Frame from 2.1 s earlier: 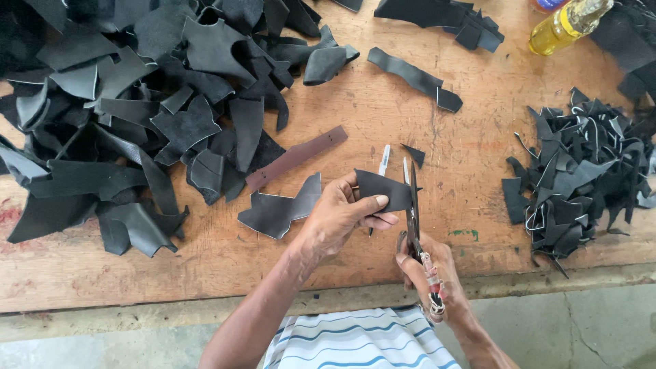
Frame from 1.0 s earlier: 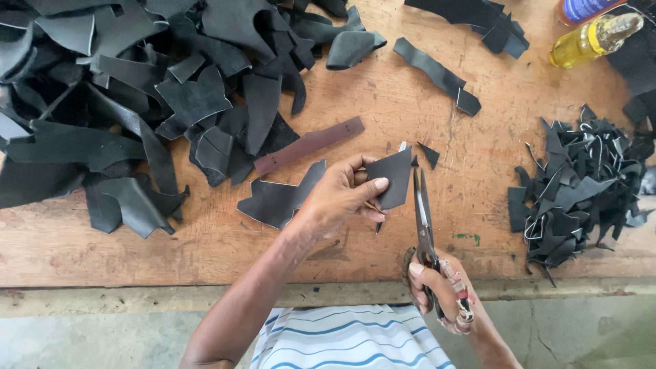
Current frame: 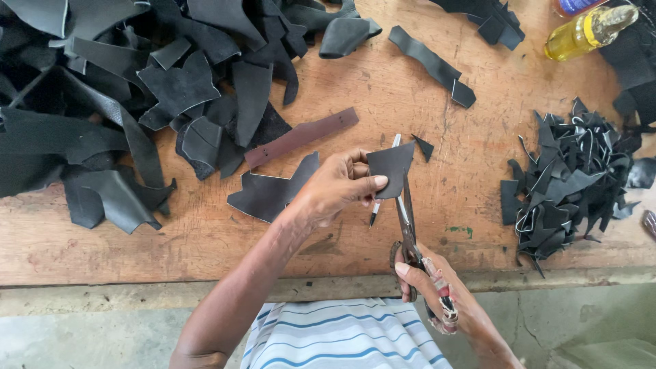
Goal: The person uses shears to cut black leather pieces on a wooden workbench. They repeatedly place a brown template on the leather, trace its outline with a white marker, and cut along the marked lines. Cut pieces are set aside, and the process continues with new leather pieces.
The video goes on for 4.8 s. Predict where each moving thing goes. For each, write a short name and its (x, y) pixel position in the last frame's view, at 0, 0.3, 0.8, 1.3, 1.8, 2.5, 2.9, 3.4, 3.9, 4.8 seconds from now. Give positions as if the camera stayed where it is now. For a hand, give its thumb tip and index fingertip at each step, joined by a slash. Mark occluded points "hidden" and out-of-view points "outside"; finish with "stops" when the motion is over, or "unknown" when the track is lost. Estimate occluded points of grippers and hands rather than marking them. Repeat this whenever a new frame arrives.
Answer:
left hand: (384, 181)/(385, 170) (385, 181)/(387, 168) (384, 182)/(384, 173) (387, 177)/(389, 169) (388, 173)/(390, 163) (391, 173)/(392, 164) (391, 170)/(392, 163) stops
right hand: (397, 263)/(396, 270) (397, 263)/(398, 269) (393, 262)/(400, 267) (395, 254)/(399, 270) (397, 251)/(403, 261) (397, 250)/(401, 256) (398, 248)/(404, 260) stops

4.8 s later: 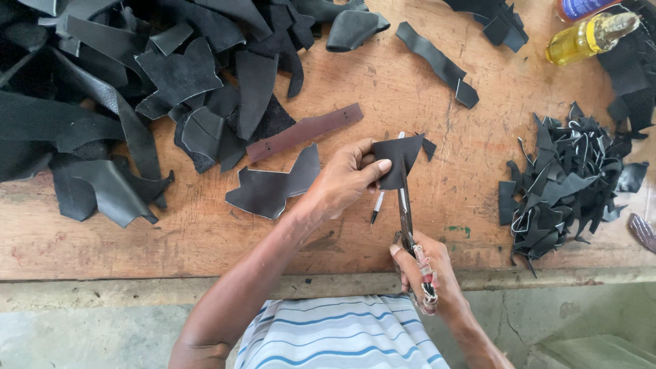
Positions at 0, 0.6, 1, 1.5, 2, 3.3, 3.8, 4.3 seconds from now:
large metal shears with wrapped handle: (408, 237) (411, 233) (410, 232) (415, 236) (413, 227) (411, 213) (407, 195) (412, 169)
small black leather piece: (394, 161) (396, 168) (395, 167) (397, 169) (396, 173) (398, 182) (365, 178) (358, 186)
left hand: (389, 164)/(393, 160) (394, 171)/(399, 166) (395, 171)/(397, 167) (394, 168)/(398, 172) (396, 163)/(402, 165) (398, 173)/(405, 175) (366, 175)/(363, 160) (296, 219)/(290, 189)
right hand: (393, 248)/(397, 261) (394, 242)/(394, 249) (395, 242)/(397, 251) (398, 245)/(403, 259) (395, 237)/(398, 246) (395, 233)/(397, 239) (395, 205)/(401, 216) (390, 193)/(408, 194)

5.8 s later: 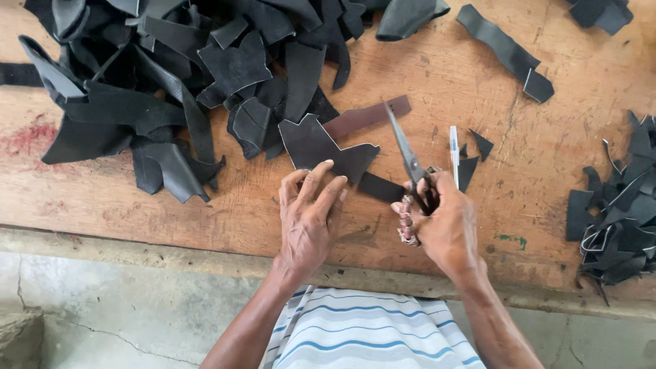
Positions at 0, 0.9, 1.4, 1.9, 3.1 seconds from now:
large metal shears with wrapped handle: (416, 176) (404, 177) (405, 181) (458, 198) (446, 241)
notched V-shaped black leather piece: (323, 153) (324, 150) (323, 150) (323, 149) (321, 131)
left hand: (342, 196)/(343, 181) (353, 180)/(344, 172) (355, 181)/(344, 170) (353, 182)/(343, 173) (327, 141)/(309, 121)
right hand: (402, 200)/(416, 192) (391, 203)/(407, 197) (391, 207)/(411, 199) (431, 216)/(432, 224) (423, 255)/(433, 258)

